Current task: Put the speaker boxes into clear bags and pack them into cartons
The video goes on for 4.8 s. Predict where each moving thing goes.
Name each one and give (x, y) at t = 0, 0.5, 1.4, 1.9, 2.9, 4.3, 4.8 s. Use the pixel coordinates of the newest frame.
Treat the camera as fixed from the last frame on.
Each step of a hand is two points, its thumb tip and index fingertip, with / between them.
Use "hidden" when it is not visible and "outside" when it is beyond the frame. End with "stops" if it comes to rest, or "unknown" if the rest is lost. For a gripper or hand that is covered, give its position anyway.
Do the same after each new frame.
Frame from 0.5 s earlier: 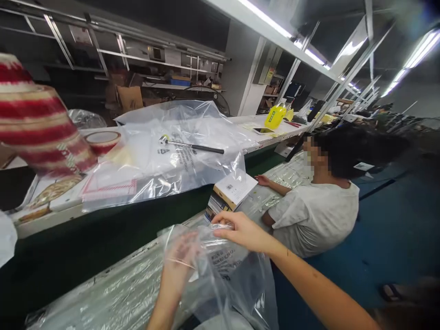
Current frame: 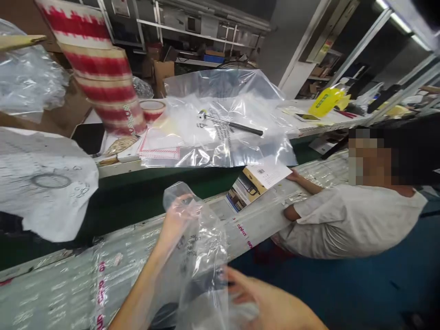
clear plastic bag: (196, 261) (191, 282) (278, 229) (270, 217) (299, 204) hidden hidden
left hand: (195, 204)/(189, 196) (142, 218)/(148, 214) (226, 212)/(222, 203) (276, 187)/(271, 191) (301, 206)/(295, 198) unknown
right hand: outside/(221, 267) (265, 243)/(261, 248) (280, 205)/(263, 194) (282, 207)/(275, 206) (303, 178)/(300, 183) unknown

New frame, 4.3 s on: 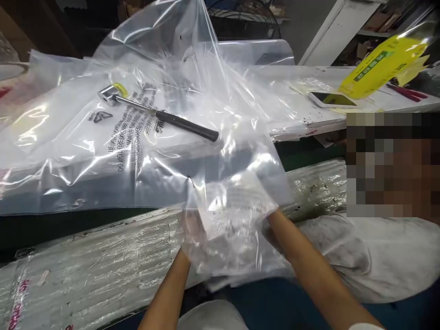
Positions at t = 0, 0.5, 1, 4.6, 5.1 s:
white speaker box: hidden hidden (148, 294) (145, 302) (132, 312)

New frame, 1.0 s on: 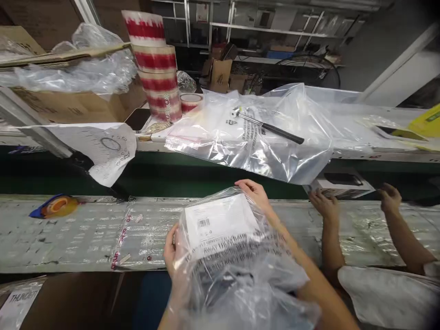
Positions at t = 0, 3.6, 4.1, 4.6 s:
clear plastic bag: (234, 266) (212, 273) (208, 252) (204, 233)
white speaker box: (221, 238) (222, 240) (214, 240) (206, 240)

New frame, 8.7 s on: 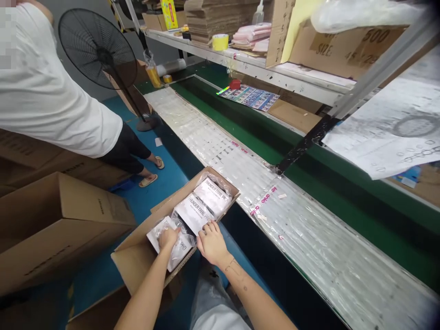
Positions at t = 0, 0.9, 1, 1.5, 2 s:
clear plastic bag: (170, 240) (165, 240) (169, 236) (169, 231) (164, 241)
white speaker box: (170, 242) (166, 241) (171, 238) (171, 232) (167, 240)
left hand: (179, 227)/(174, 230) (171, 228)/(161, 234) (174, 226)/(163, 231) (170, 229)/(171, 238) (160, 243)/(153, 248)
right hand: (197, 236)/(199, 236) (194, 215)/(197, 221) (194, 215)/(196, 220) (196, 212)/(194, 216) (183, 217)/(180, 217)

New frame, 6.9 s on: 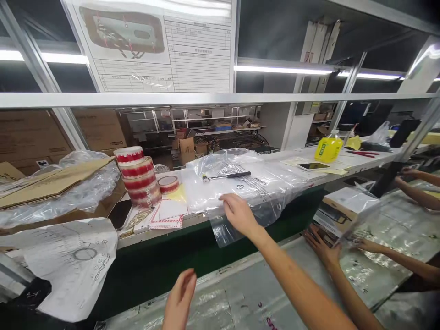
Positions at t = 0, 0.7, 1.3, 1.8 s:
speaker box in clear bag: (342, 216) (342, 216) (342, 216) (281, 234)
black-handled hammer: (228, 176) (224, 166) (223, 171) (243, 164)
stack of clear plastic bags: (237, 188) (233, 183) (234, 182) (247, 173)
left hand: (195, 265)/(197, 260) (211, 190)/(209, 186) (200, 181)/(196, 180) (279, 280)/(254, 232)
right hand: (227, 202)/(218, 200) (217, 168)/(216, 169) (217, 173)/(215, 174) (294, 176)/(284, 173)

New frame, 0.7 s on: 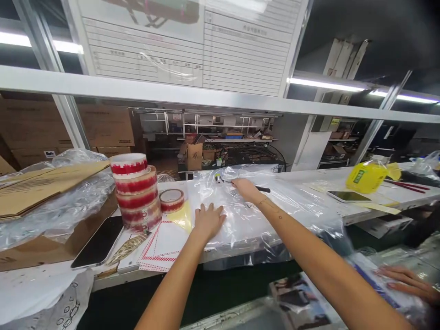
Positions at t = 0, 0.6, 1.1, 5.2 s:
speaker box in clear bag: outside outside (329, 308) hidden
black-handled hammer: (241, 184) (238, 190) (278, 194) hidden
left hand: (224, 214)/(221, 207) (210, 200)/(205, 197) outside/(284, 291) unknown
right hand: (232, 185)/(230, 186) (231, 191)/(228, 192) (363, 227)/(341, 217) unknown

